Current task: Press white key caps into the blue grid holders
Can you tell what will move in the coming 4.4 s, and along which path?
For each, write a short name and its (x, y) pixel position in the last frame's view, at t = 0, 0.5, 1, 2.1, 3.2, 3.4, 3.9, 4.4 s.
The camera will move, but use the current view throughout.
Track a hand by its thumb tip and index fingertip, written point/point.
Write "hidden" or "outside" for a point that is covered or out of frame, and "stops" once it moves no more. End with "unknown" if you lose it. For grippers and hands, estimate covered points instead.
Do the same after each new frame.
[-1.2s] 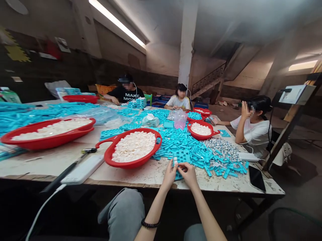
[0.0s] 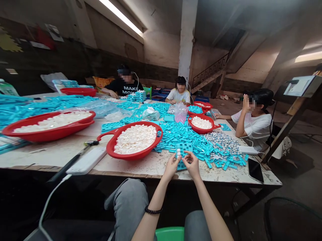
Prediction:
blue grid holder: (184, 155) (185, 155) (182, 153) (182, 159) (178, 156) (183, 160) (183, 167) (183, 166)
left hand: (182, 155)/(181, 152) (183, 157)/(182, 151) (180, 157)/(178, 152) (183, 159)/(182, 156) (173, 152)/(170, 150) (178, 155)/(176, 151) (179, 157)/(180, 156) (179, 155)/(181, 156)
right hand: (182, 158)/(183, 153) (185, 157)/(184, 153) (184, 156)/(193, 146) (184, 159)/(183, 155) (195, 159)/(193, 158) (198, 154)/(198, 152) (182, 158)/(182, 148) (182, 157)/(179, 150)

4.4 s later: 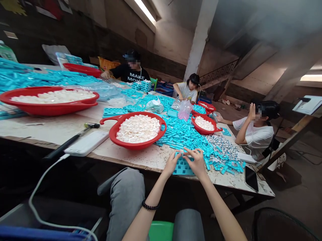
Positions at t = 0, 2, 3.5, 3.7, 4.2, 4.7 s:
white key cap: hidden (145, 127) (183, 155) (182, 152) hidden hidden
right hand: (185, 155)/(182, 147) (145, 130)/(142, 126) (184, 155)/(184, 153) (185, 156)/(184, 153) (188, 160)/(185, 153) (190, 162)/(185, 150)

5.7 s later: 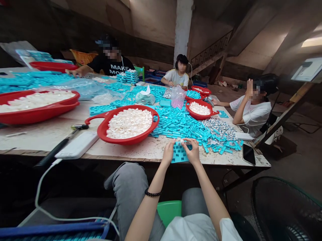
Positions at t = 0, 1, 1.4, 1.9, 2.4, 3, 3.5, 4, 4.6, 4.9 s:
blue grid holder: (179, 152) (178, 153) (179, 154) (180, 153) (180, 154) (182, 149) (185, 150) (187, 151) (188, 153) (187, 151)
left hand: (175, 140)/(178, 140) (181, 142)/(180, 143) (182, 141)/(181, 145) (182, 142)/(181, 143) (182, 143)/(181, 144) (184, 146)/(182, 143) (188, 151)/(185, 153) (187, 151)/(185, 149) (186, 153)/(185, 146) (185, 150)/(183, 143)
right hand: (183, 143)/(182, 141) (182, 144)/(179, 143) (180, 144)/(179, 143) (181, 145)/(179, 143) (183, 146)/(180, 142) (183, 143)/(181, 139) (185, 149)/(181, 146) (185, 148)/(181, 146) (181, 149)/(180, 145) (182, 147)/(190, 146)

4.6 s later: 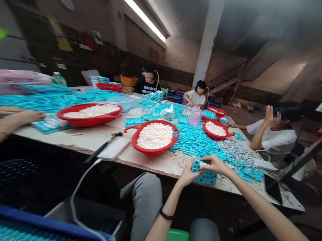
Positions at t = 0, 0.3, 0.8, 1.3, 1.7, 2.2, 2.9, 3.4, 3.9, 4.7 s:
blue grid holder: (204, 173) (203, 170) (185, 155) (189, 157) (196, 166) (197, 167) (197, 167) (196, 168) (197, 168) (199, 167)
small blue plastic strip: hidden hidden (208, 161) (209, 161) (198, 156) hidden hidden hidden hidden hidden
left hand: (202, 172)/(201, 165) (201, 169)/(199, 161) (185, 155)/(183, 152) (189, 156)/(185, 152) (197, 162)/(193, 155) (197, 164)/(194, 155) (197, 164)/(195, 156) (197, 164)/(195, 157) (191, 160)/(194, 156) (191, 157)/(193, 160)
right hand: (198, 168)/(196, 163) (199, 165)/(206, 165) (205, 156)/(205, 157) (208, 156)/(208, 157) (194, 156)/(194, 154) (191, 159)/(187, 156) (190, 159)/(188, 158) (191, 159)/(189, 158) (192, 159)/(190, 158) (231, 163)/(228, 162)

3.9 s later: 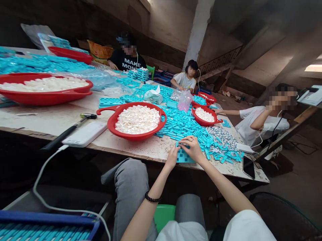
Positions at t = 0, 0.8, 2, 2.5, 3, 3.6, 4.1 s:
right hand: (180, 144)/(178, 143) (217, 148)/(215, 147) (191, 146)/(190, 146) (191, 146)/(190, 145) (191, 147)/(190, 141) (184, 148)/(182, 138) (184, 147)/(181, 138)

